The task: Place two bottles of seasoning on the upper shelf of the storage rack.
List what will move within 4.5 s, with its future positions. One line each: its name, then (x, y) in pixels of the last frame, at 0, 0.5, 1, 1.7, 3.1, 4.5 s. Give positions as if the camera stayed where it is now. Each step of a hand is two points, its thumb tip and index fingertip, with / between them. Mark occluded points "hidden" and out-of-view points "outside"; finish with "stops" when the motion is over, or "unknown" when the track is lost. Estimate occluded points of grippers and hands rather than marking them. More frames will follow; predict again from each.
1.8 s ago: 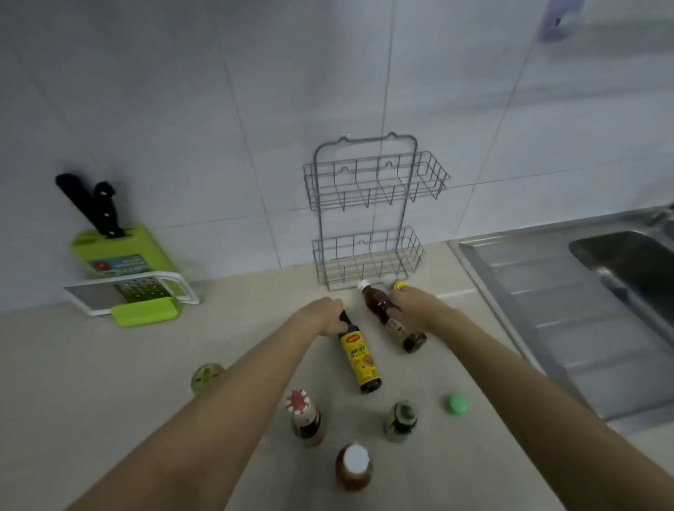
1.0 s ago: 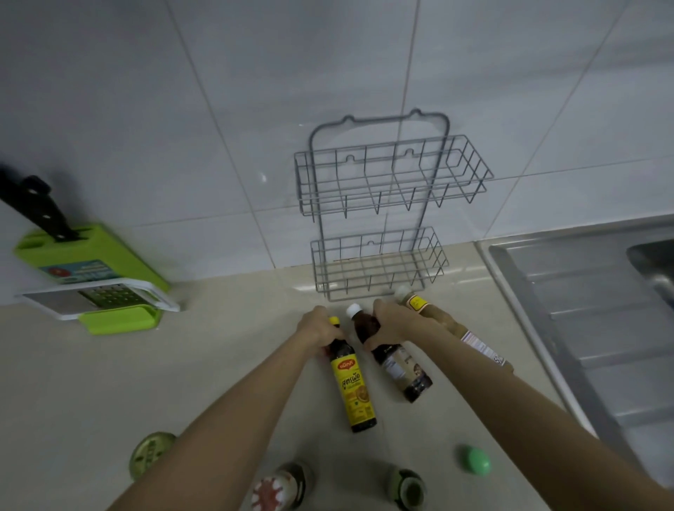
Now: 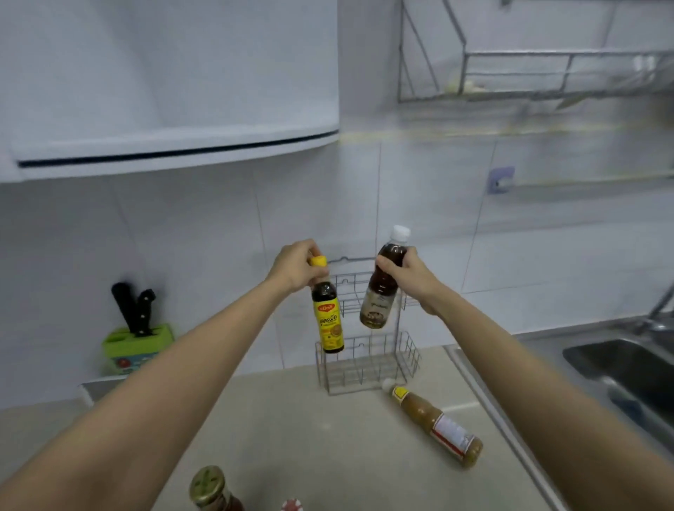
Maggi bottle with yellow cap: (326, 310) (335, 273) (316, 262) (323, 281) stops
dark brown bottle with white cap: (383, 281) (355, 258) (341, 272) (347, 276) stops
tall tan sauce bottle: (434, 422) (434, 422) (434, 422) (434, 422) (424, 418) (376, 264)
left hand: (327, 274)/(319, 263) (324, 228)/(316, 223) (320, 223)/(315, 213) (329, 247)/(321, 241) (324, 321)/(326, 300) (319, 314)/(319, 301)
right hand: (377, 259)/(391, 256) (345, 252)/(358, 246) (333, 255)/(343, 250) (338, 269)/(342, 260) (410, 426)/(413, 401) (370, 244)/(381, 241)

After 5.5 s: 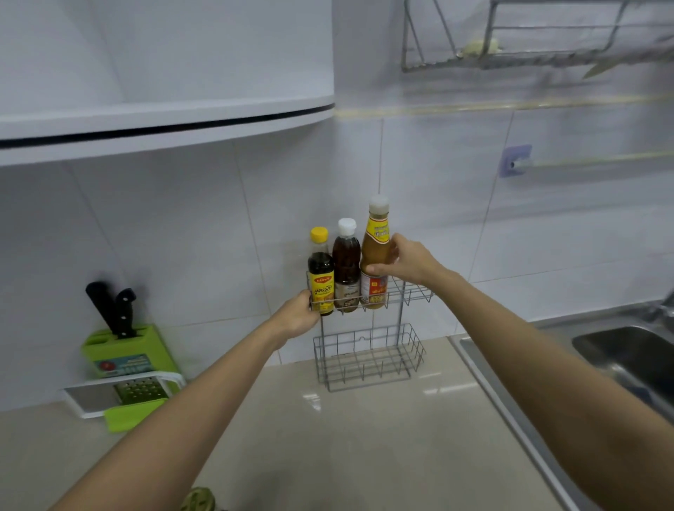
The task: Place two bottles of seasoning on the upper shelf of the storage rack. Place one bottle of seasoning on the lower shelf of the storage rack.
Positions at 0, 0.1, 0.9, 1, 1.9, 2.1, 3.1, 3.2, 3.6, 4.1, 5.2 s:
red sauce bottle with gold cap: (200, 503) (200, 503) (200, 503) (200, 503) outside outside (193, 440) (195, 436) (219, 409) (256, 395) (370, 365)
left hand: (315, 312)/(324, 305) (315, 312)/(322, 302) (216, 407)/(231, 386) (181, 458)/(204, 442) outside (223, 492)/(220, 475) (218, 398)/(210, 398) (221, 394)/(215, 392) (238, 364)/(235, 357) (277, 369)/(275, 341) (294, 380)/(300, 380)
right hand: (367, 268)/(381, 249) (367, 269)/(377, 248) (239, 426)/(250, 406) (189, 504)/(200, 459) outside/(197, 490) (178, 474)/(185, 430) (171, 368)/(201, 347) (169, 362)/(203, 343) (204, 311)/(202, 300) (250, 311)/(255, 305) (409, 339)/(409, 360)

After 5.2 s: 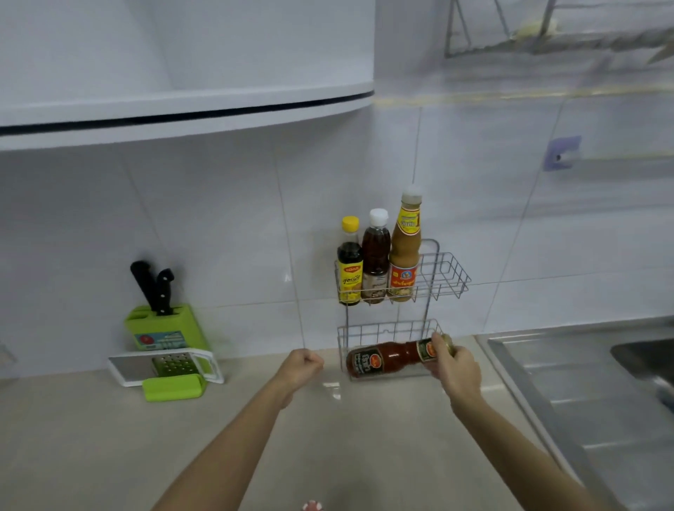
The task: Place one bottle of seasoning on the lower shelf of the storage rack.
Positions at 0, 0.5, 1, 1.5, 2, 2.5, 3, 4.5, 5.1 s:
red sauce bottle with gold cap: (395, 356) (385, 337) (353, 341) (351, 338) stops
dark bottle with red-and-white cap: (313, 507) (313, 507) (313, 507) (313, 507) (313, 507) (313, 507) outside (346, 351) (352, 368)
left hand: (319, 366)/(325, 366) (329, 363)/(332, 359) (332, 325)/(343, 341) (330, 323)/(340, 340) (323, 388)/(326, 401) outside outside/(330, 487) (368, 334)/(366, 306) (371, 358)/(373, 330)
right hand: (437, 333)/(436, 355) (407, 318)/(413, 328) (348, 314)/(351, 312) (343, 315)/(345, 312) (353, 372)/(359, 368) (311, 496)/(312, 487) (305, 492)/(307, 463) (343, 260)/(349, 258) (352, 329)/(355, 323)

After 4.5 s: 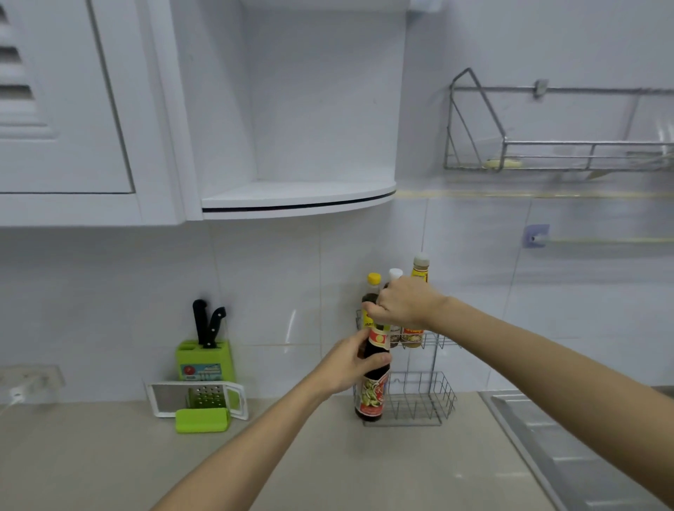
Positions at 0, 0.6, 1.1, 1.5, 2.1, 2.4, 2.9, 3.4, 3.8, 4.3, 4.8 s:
dark bottle with red-and-white cap: (373, 371) (374, 390) (413, 373) (408, 358) (388, 363) (387, 361) (387, 358) (389, 380) stops
left hand: (391, 356)/(388, 338) (390, 385)/(391, 364) (354, 399)/(346, 389) (369, 372)/(363, 361) (374, 376)/(367, 364) (374, 375)/(367, 365) (376, 387)/(367, 375) (351, 422)/(349, 411) outside outside outside
right hand: (374, 301)/(377, 300) (376, 358)/(377, 356) (441, 358)/(443, 372) (422, 352)/(427, 361) (393, 376)/(392, 370) (388, 375)/(390, 369) (384, 374)/(388, 375) (409, 412)/(417, 404) (405, 480)/(411, 486) outside outside/(391, 493)

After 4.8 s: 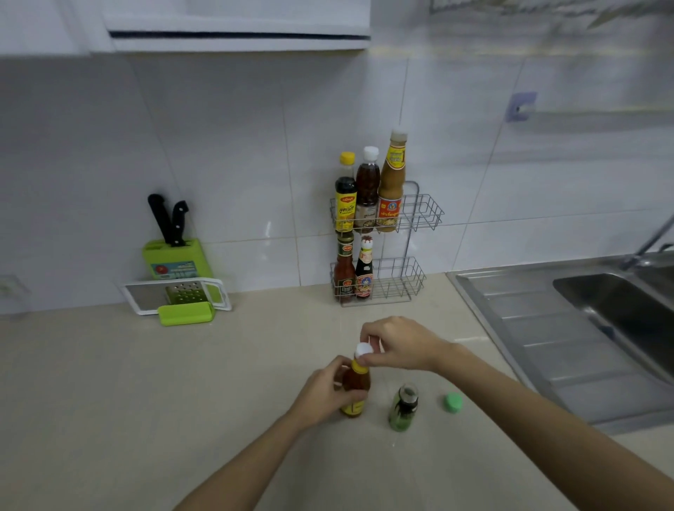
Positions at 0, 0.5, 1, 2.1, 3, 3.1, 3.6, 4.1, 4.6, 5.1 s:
orange chili sauce bottle with yellow label: (356, 382) (353, 390) (361, 352) (357, 322) (365, 319) (369, 319) (368, 295) (411, 268) (411, 240) (393, 239)
left hand: (368, 397)/(358, 372) (367, 398)/(357, 375) (368, 352)/(367, 333) (364, 312)/(370, 299) (369, 303)/(375, 296) (374, 307)/(378, 298) (376, 296)/(374, 282) (339, 292)/(342, 294) (338, 288)/(329, 283) (343, 293)/(346, 283)
right hand: (358, 361)/(366, 348) (353, 358)/(361, 351) (359, 302)/(356, 299) (348, 263)/(374, 273) (353, 253)/(370, 258) (360, 254)/(368, 254) (362, 260)/(374, 260) (438, 252)/(440, 267) (430, 240)/(434, 251) (392, 247)/(399, 249)

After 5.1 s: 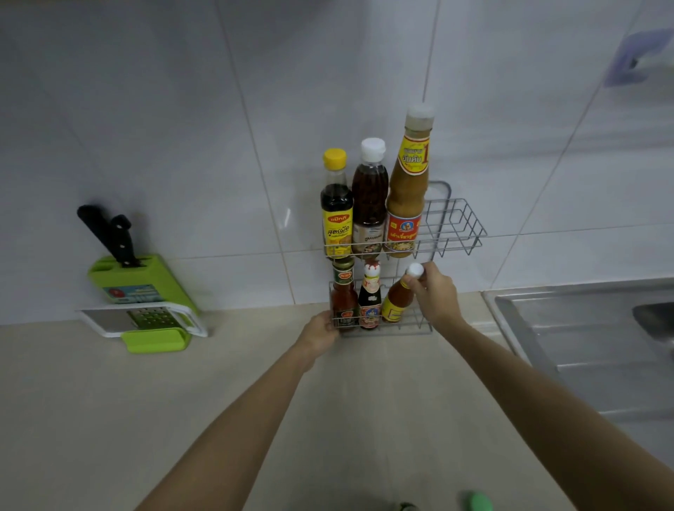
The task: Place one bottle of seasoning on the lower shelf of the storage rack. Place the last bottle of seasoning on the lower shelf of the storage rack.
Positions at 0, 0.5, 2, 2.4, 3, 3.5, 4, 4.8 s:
orange chili sauce bottle with yellow label: (400, 295) (392, 295) outside outside outside outside outside hidden
small dark bottle with green label: (408, 508) hidden (396, 432) (383, 388) (379, 378) (387, 373) (384, 362) (386, 358)
green bottle cap: (479, 501) (479, 501) (422, 405) (395, 357) (393, 339) (401, 333) (394, 314) (393, 311)
left hand: (339, 332)/(345, 316) (338, 325)/(323, 312) (415, 462)/(391, 414) (398, 421)/(384, 363) (398, 405)/(389, 356) (409, 399)/(395, 344) (406, 384)/(394, 336) (410, 380)/(396, 331)
right hand: (407, 275)/(418, 275) (391, 281)/(402, 274) (421, 431)/(420, 398) (399, 379)/(388, 346) (392, 352)/(386, 331) (390, 348)/(393, 332) (386, 327)/(384, 303) (377, 327)/(397, 309)

